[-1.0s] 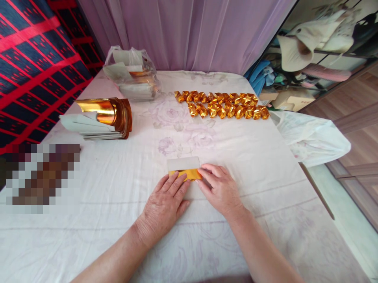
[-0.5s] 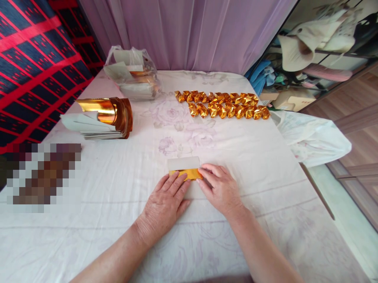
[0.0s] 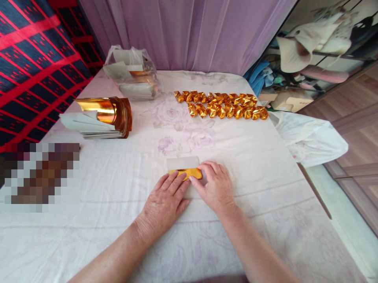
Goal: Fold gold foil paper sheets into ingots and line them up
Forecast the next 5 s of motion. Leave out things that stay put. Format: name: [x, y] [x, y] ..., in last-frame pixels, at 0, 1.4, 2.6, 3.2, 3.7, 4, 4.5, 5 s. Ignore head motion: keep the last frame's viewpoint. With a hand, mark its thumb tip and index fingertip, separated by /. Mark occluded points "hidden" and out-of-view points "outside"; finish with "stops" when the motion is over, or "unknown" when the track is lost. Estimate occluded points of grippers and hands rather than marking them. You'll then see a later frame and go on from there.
left hand: [188, 198]/[189, 180] [188, 198]/[189, 180] [182, 195]/[185, 182] [179, 191]/[182, 182] [175, 189]/[178, 183] [171, 188]/[174, 184] [168, 184]/[168, 185] [178, 180]/[169, 183]
right hand: [193, 174]/[197, 169] [199, 178]/[187, 173] [197, 175]/[192, 174] [199, 177]/[190, 177] stops

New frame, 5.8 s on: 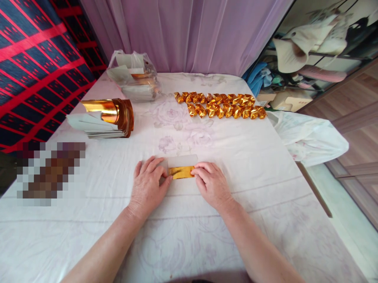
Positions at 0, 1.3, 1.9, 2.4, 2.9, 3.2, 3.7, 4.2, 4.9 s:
left hand: [168, 175]/[165, 179] [166, 176]/[174, 175] [166, 175]/[175, 172] [170, 178]/[177, 168] [177, 177]/[177, 172] [178, 173]/[176, 171] [179, 174]/[176, 171] [177, 176]/[177, 178] [173, 179]/[177, 176]
right hand: [198, 174]/[190, 175] [200, 172]/[199, 173] [202, 173]/[194, 174] [188, 177]/[182, 172] [187, 174]/[183, 168] [185, 175]/[181, 171] [181, 172]/[179, 173] [183, 176]/[182, 179] [186, 172]/[185, 177]

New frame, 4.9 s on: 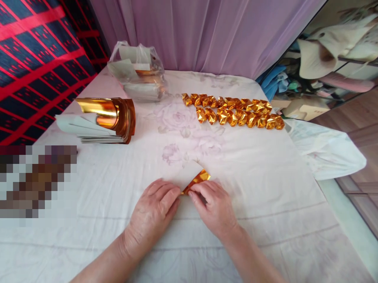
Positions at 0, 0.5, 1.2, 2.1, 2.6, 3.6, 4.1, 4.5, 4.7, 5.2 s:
left hand: [178, 198]/[183, 193] [178, 206]/[187, 194] [180, 205]/[186, 194] stops

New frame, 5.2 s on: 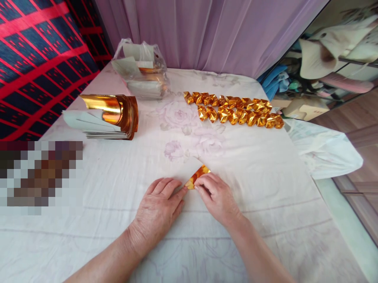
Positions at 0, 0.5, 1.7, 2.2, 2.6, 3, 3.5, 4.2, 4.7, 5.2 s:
left hand: [182, 198]/[187, 189] [181, 196]/[185, 190] [180, 196]/[185, 190] [181, 198]/[186, 190] [181, 197]/[186, 189] [181, 197]/[186, 189] [176, 192]/[181, 186] stops
right hand: [199, 184]/[196, 189] [198, 184]/[195, 189] [196, 185]/[193, 188] [196, 185]/[193, 187] [195, 185]/[191, 183] [195, 182]/[195, 186] [216, 171]/[210, 168] stops

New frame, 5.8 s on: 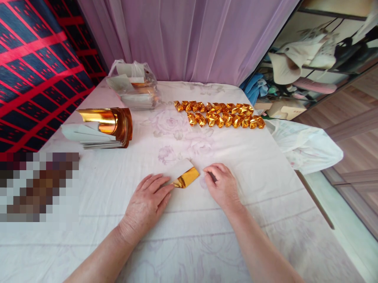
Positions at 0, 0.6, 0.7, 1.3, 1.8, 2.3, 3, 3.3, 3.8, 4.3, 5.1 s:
right hand: [208, 173]/[203, 172] [207, 173]/[203, 172] [207, 173]/[203, 172] [206, 173]/[203, 171] [206, 173]/[203, 173] [206, 173]/[203, 173] [206, 173]/[203, 173] [206, 173]/[203, 173] [206, 173]/[203, 173] [206, 173]/[203, 173] [196, 183]/[188, 179]

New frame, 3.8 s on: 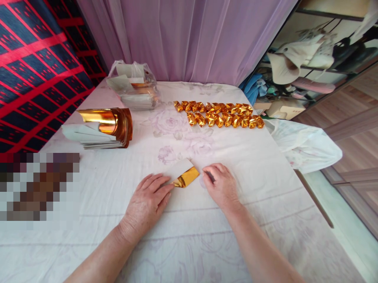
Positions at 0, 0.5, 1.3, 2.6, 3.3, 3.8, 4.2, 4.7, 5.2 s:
left hand: [168, 192]/[174, 186] [168, 192]/[174, 186] [168, 192]/[174, 185] [174, 196]/[177, 187] [168, 191]/[171, 188] [168, 189]/[170, 187] [168, 190]/[170, 188] [167, 189]/[170, 186] [177, 200]/[181, 188]
right hand: [206, 173]/[203, 173] [206, 172]/[202, 173] [196, 182]/[188, 178] [187, 192]/[180, 187] [184, 195]/[178, 189] [185, 193]/[178, 190] [189, 194]/[182, 191] [197, 182]/[192, 181] [200, 182]/[194, 178]

